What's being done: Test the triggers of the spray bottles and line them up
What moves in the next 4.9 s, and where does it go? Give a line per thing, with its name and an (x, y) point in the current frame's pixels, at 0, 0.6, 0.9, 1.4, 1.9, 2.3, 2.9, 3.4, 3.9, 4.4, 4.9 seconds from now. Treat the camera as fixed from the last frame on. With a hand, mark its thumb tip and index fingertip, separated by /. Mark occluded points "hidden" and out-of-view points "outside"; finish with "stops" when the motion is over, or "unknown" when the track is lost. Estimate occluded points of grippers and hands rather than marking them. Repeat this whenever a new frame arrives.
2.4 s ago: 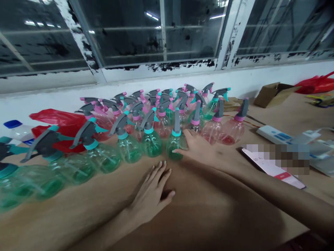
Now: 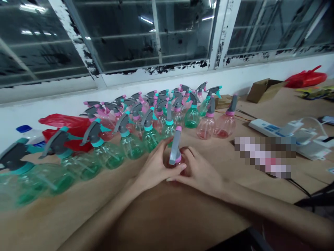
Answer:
pink spray bottle with grey head: (176, 158) (163, 163) (162, 165) (163, 160) (161, 161) stops
left hand: (182, 164)/(176, 138) (170, 157)/(173, 141) (166, 155)/(171, 144) (167, 149)/(170, 149) (167, 149)/(169, 152) (165, 145)/(169, 143) (166, 145)/(170, 141) (167, 146)/(170, 140) (167, 146)/(170, 141) (167, 147)/(169, 144) (166, 147)/(168, 152)
right hand: (172, 177)/(177, 160) (152, 194)/(155, 160) (176, 184)/(170, 156) (188, 167)/(182, 151) stops

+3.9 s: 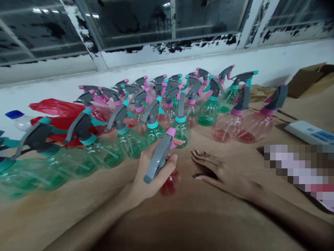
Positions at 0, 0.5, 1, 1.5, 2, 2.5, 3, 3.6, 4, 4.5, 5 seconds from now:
left hand: (175, 155)/(179, 146) (175, 155)/(178, 151) (175, 159)/(176, 164) (175, 156)/(180, 150) (174, 156)/(180, 151) (174, 156)/(178, 153) (174, 156)/(181, 149) (176, 157)/(178, 150) (173, 154)/(174, 158) (172, 153)/(177, 147) (172, 153)/(176, 149)
right hand: (200, 178)/(192, 158) (200, 178)/(193, 157) (199, 177)/(192, 157) (201, 172)/(197, 152) stops

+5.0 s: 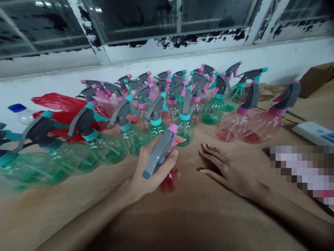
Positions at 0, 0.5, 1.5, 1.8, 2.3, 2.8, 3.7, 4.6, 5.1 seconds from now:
pink spray bottle with grey head: (165, 164) (165, 164) (166, 164) (162, 164) (164, 166) (164, 166) (164, 166) (168, 167) (177, 166)
left hand: (176, 151)/(181, 146) (175, 151)/(179, 149) (177, 151)/(181, 146) (173, 150)/(174, 155) (175, 154)/(181, 144) (175, 153)/(182, 143) (175, 153)/(182, 142) (179, 153)/(182, 147) (189, 153)/(191, 142)
right hand: (204, 170)/(200, 151) (204, 170)/(200, 152) (204, 170)/(200, 152) (204, 170)/(200, 152) (204, 170)/(200, 152) (204, 170)/(200, 151) (205, 170)/(200, 151) (204, 171)/(200, 151) (208, 184)/(202, 157)

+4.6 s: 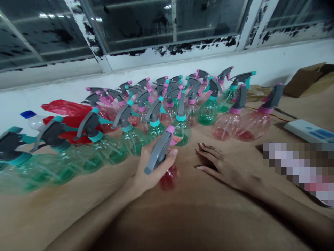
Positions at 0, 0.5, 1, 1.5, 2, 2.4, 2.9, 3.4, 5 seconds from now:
pink spray bottle with grey head: (165, 162) (174, 160) (217, 145) (215, 132) (205, 121) stops
pink spray bottle with grey head: (232, 117) (232, 117) (232, 117) (232, 117) (232, 117) (232, 117) (232, 117) (232, 116) (172, 175)
left hand: (175, 149)/(178, 144) (184, 149)/(186, 140) (233, 133)/(230, 125) (226, 138)/(217, 108) (198, 184)/(206, 171) (204, 191)/(208, 169) (201, 186)/(207, 167) (207, 173)/(211, 158) (177, 165)/(187, 150)
right hand: (201, 168)/(198, 150) (204, 179)/(198, 154) (209, 170)/(211, 148) (211, 143)/(214, 131) (202, 130)/(210, 118) (207, 126)/(214, 109) (238, 118)/(241, 110) (228, 122)/(233, 114) (186, 190)/(179, 160)

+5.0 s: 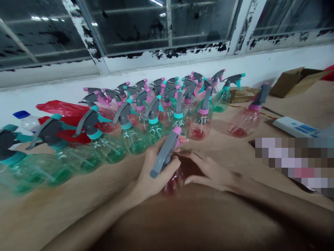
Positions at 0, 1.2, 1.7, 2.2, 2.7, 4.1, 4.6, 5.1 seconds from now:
left hand: (176, 158)/(185, 143) (176, 160)/(186, 151) (176, 153)/(181, 153) (175, 153)/(180, 155) (175, 155)/(180, 152) (174, 154)/(182, 151) (174, 153)/(180, 151) (174, 154)/(178, 152)
right hand: (185, 184)/(178, 155) (193, 173)/(188, 158) (194, 176)/(188, 157) stops

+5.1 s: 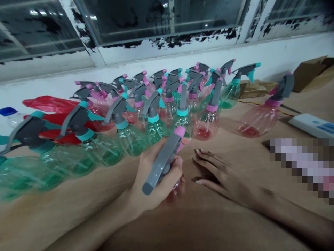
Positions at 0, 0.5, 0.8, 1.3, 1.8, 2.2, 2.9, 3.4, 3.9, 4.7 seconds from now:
left hand: (179, 161)/(184, 159) (180, 162)/(185, 160) (178, 161)/(185, 160) (179, 160)/(190, 144) (178, 160)/(189, 145) (174, 169)/(186, 165) (176, 160)/(183, 154) (178, 161)/(182, 162) stops

